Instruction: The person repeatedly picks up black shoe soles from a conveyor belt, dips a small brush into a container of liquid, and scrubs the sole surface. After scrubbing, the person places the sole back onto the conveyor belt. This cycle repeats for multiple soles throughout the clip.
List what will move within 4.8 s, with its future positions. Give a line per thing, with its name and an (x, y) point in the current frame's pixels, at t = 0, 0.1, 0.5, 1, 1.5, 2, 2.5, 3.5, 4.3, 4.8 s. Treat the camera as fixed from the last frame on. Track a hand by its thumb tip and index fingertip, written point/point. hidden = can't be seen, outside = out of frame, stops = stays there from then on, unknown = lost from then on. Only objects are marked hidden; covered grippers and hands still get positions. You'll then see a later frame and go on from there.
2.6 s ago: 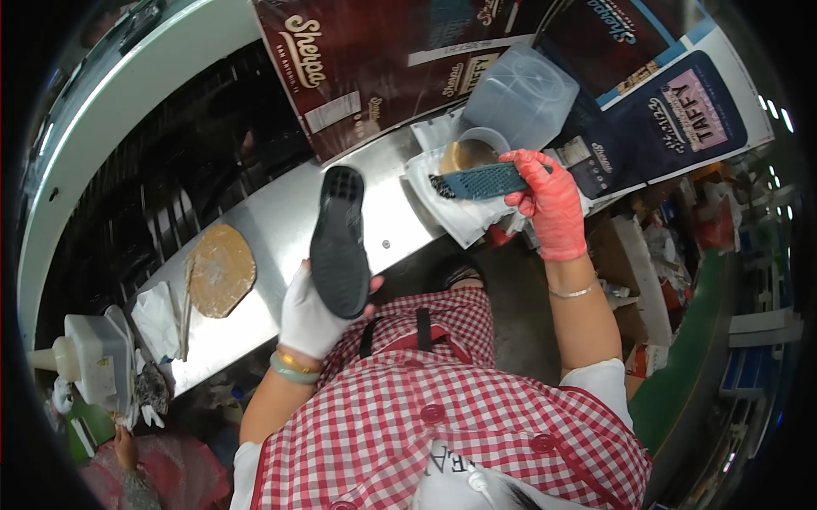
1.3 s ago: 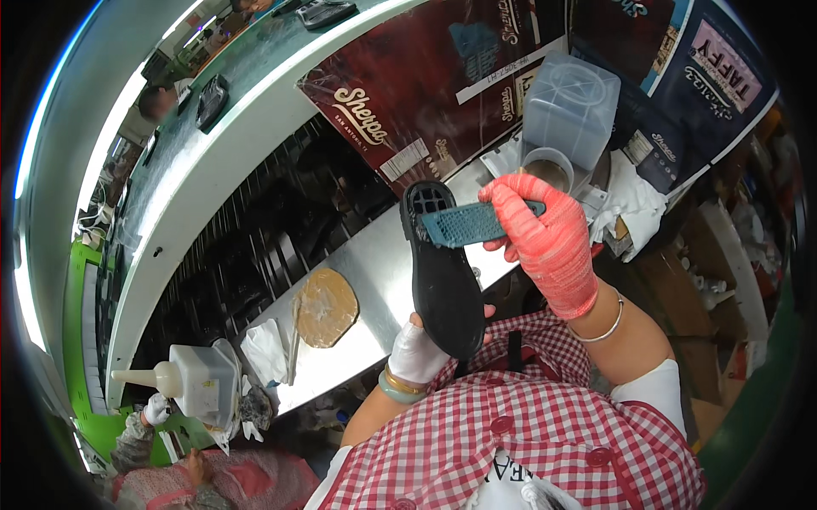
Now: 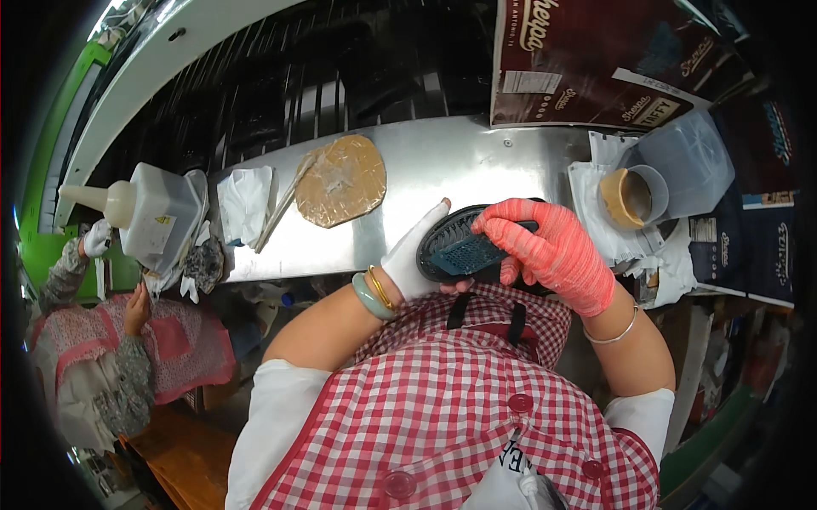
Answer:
small teal brush: (475, 251) (459, 244) (436, 222) (461, 215) (505, 227) (459, 226) (564, 192) (520, 188) (572, 197) (575, 187)
black shoe sole: (483, 245) (470, 245) (442, 233) (444, 235) (447, 231) (458, 241) (456, 208) (490, 206) (441, 170) outside
left hand: (440, 201)/(484, 226) (436, 199)/(473, 227) (422, 187)/(441, 230) (427, 179)/(432, 233) (430, 178)/(431, 227) (443, 187)/(453, 240) (413, 193)/(466, 205) (481, 237)/(500, 203) (402, 197)/(446, 179) outside
right hand: (492, 226)/(481, 230) (473, 220)/(465, 224) (448, 200)/(444, 206) (469, 193)/(464, 201) (524, 206)/(516, 213) (495, 267)/(488, 244) (624, 198)/(604, 186) (534, 216)/(533, 185) (596, 234)/(586, 188) (554, 256)/(565, 225)

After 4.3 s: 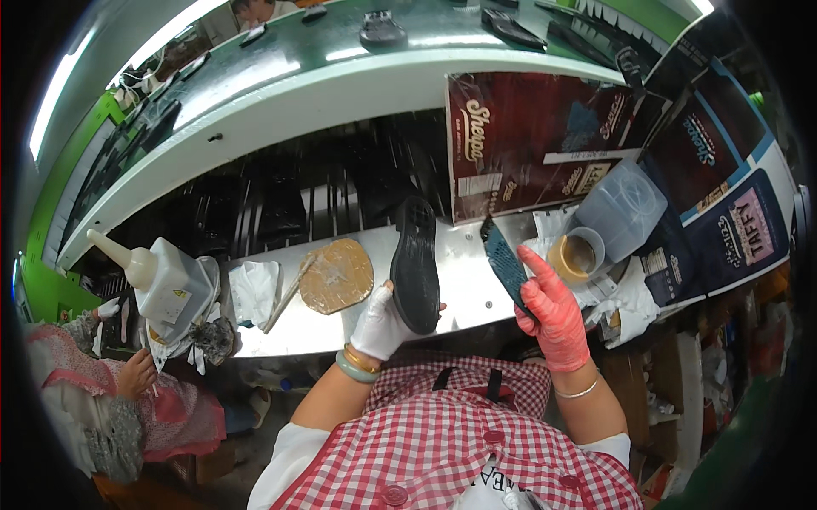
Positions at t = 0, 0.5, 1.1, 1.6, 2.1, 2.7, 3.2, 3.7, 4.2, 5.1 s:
small teal brush: (507, 265) (507, 257) (535, 263) (531, 275) (551, 303) (514, 301) (502, 326) (599, 263) (592, 259) (515, 295)
black shoe sole: (415, 264) (261, 62) (261, 62) (261, 62) (261, 62) (261, 62) (261, 62) (261, 62) hidden hidden
black shoe sole: (160, 126) (160, 126) (155, 120) (132, 105) (472, 289) (492, 312) (483, 300) (484, 287) stops
left hand: (385, 284)/(417, 269) (217, 97)/(259, 84) (161, 132)/(140, 131) (131, 126)/(131, 121) (439, 321)/(457, 285) (481, 324)/(486, 295) (457, 300)/(476, 286) (459, 297)/(471, 275) (455, 293)/(467, 272) (424, 284)/(466, 274)
right hand: (527, 286)/(519, 256) (499, 309)/(505, 286) (578, 277)/(560, 259) (569, 293)/(555, 276) (543, 351)/(557, 328) (510, 347)/(511, 331) (515, 357)/(520, 335) (618, 257)/(615, 253) (611, 249)/(605, 249) (542, 277)/(529, 281)

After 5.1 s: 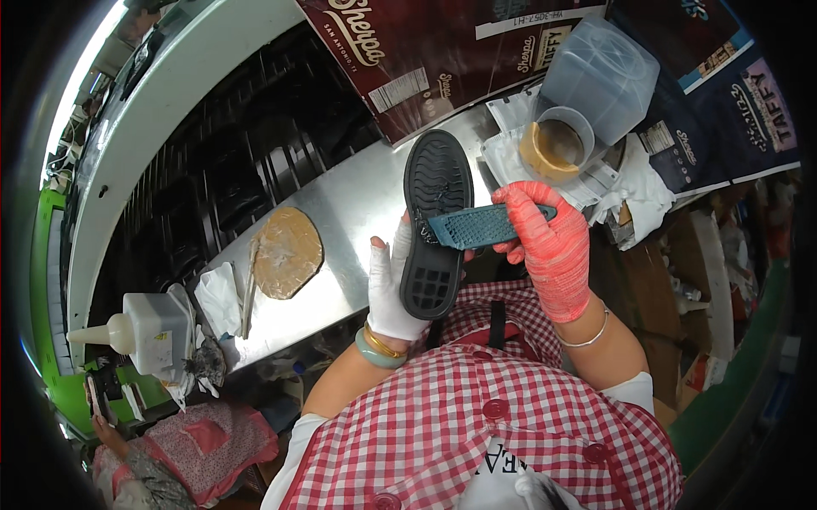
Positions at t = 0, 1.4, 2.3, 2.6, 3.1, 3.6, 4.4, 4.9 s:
small teal brush: (483, 226) (440, 297) (465, 293) (573, 183) (582, 153) (504, 225) (501, 190) (500, 214)
black shoe sole: (435, 223) (460, 296) (440, 305) (398, 209) (406, 249) (427, 200) (438, 216) (442, 220)
left hand: (365, 238)/(419, 205) (401, 233)/(471, 257) (390, 231)/(449, 285) (351, 228)/(380, 204) (359, 268)/(405, 257) (384, 234)/(435, 215) (408, 292)/(453, 240) (405, 284)/(454, 242)
right hand: (514, 193)/(498, 200) (439, 265)/(441, 271) (481, 265)/(474, 272) (624, 156)/(598, 157) (606, 137)/(597, 136) (559, 191)/(530, 193) (553, 171)/(526, 163) (545, 186)/(520, 189)

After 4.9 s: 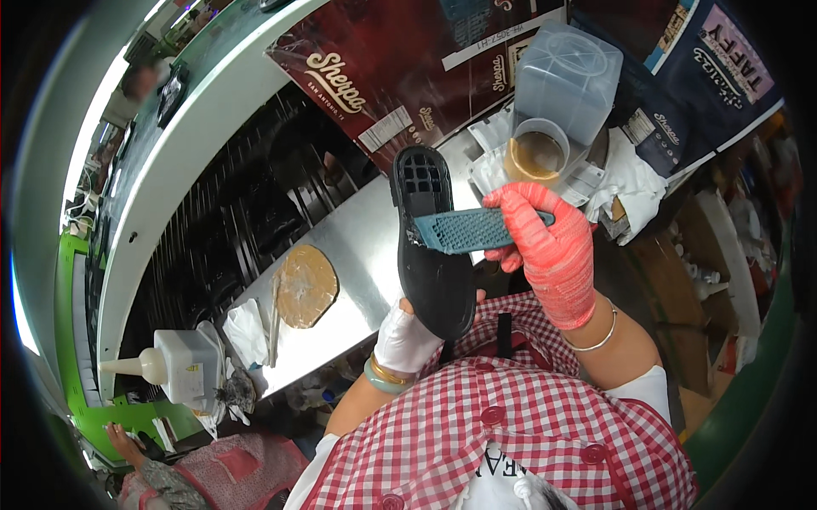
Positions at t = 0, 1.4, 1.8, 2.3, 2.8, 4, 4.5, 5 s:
small teal brush: (472, 229) (378, 284) (370, 268) (389, 261) (433, 268) (392, 261) (390, 217) (425, 219)
black shoe sole: (431, 242) (440, 286) (425, 284) (417, 281) (417, 281) (396, 271) (138, 153) (138, 153)
black shoe sole: hidden hidden hidden hidden hidden (98, 248) (98, 248) (107, 230)
left hand: (402, 301)/(448, 261) (378, 268)/(408, 270) (370, 257)/(390, 276) (369, 236)/(385, 273) (368, 237)/(384, 271) (314, 296)/(359, 279) (125, 209)/(155, 179) (112, 248)/(93, 256)
right hand: (508, 197)/(489, 204) (377, 259)/(381, 265) (369, 247)/(373, 255) (389, 239)/(394, 248) (441, 251)/(440, 256) (438, 312)/(432, 285) (433, 258)/(419, 244) (447, 252)/(440, 235)

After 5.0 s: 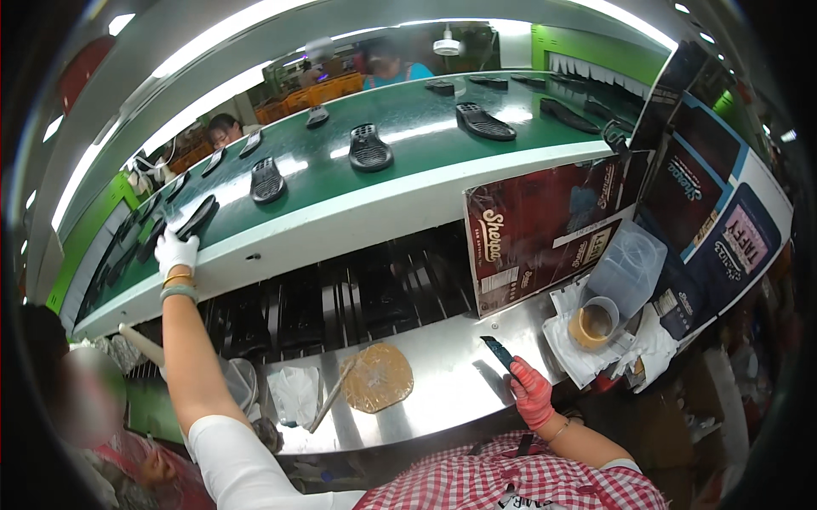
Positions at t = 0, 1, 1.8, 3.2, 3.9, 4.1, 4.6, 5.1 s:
small teal brush: (502, 354) (557, 352) (612, 322) (532, 383) (525, 407) stops
black shoe sole: (195, 218) (390, 333) (508, 371) (499, 367) (504, 373) (511, 384) (517, 417) (515, 420)
left hand: (192, 237)/(166, 227) (397, 388)/(378, 336) (490, 385)/(497, 365) (454, 372)/(495, 360) (458, 369)/(502, 359) (467, 367)/(515, 367) (486, 369)/(525, 392) (490, 369)/(523, 409)
right hand: (511, 383)/(511, 369) (573, 372)/(576, 354) (626, 311)/(621, 310) (556, 368)/(543, 369) (546, 393)/(535, 394) (544, 388)/(533, 392) (518, 382)/(513, 389) (529, 383)/(524, 393)

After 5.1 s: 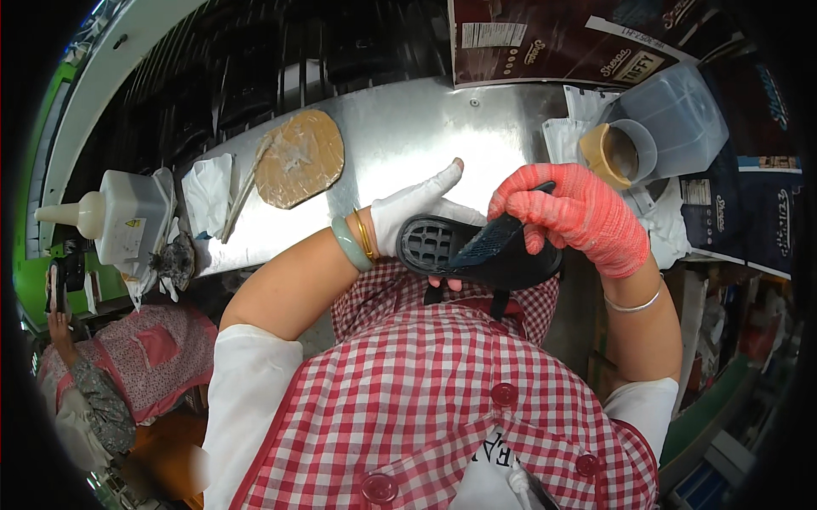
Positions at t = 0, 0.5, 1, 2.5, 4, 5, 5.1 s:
small teal brush: (492, 237) (638, 178) (640, 174) (594, 146) (436, 215) (435, 174) (448, 178)
black shoe sole: (479, 252) (455, 133) (429, 192) (506, 173) (452, 212) (416, 187) (417, 187)
left hand: (455, 159)/(494, 236) (408, 132)/(440, 120) (374, 196)/(424, 198) (458, 215)/(502, 197) (401, 169)/(443, 197) (394, 138)/(393, 189) (394, 137)/(392, 187)
right hand: (515, 203)/(503, 216) (692, 183)/(667, 175) (670, 172)/(658, 168) (640, 155)/(614, 141) (460, 180)/(450, 187) (453, 147)/(451, 156) (468, 150)/(464, 159)

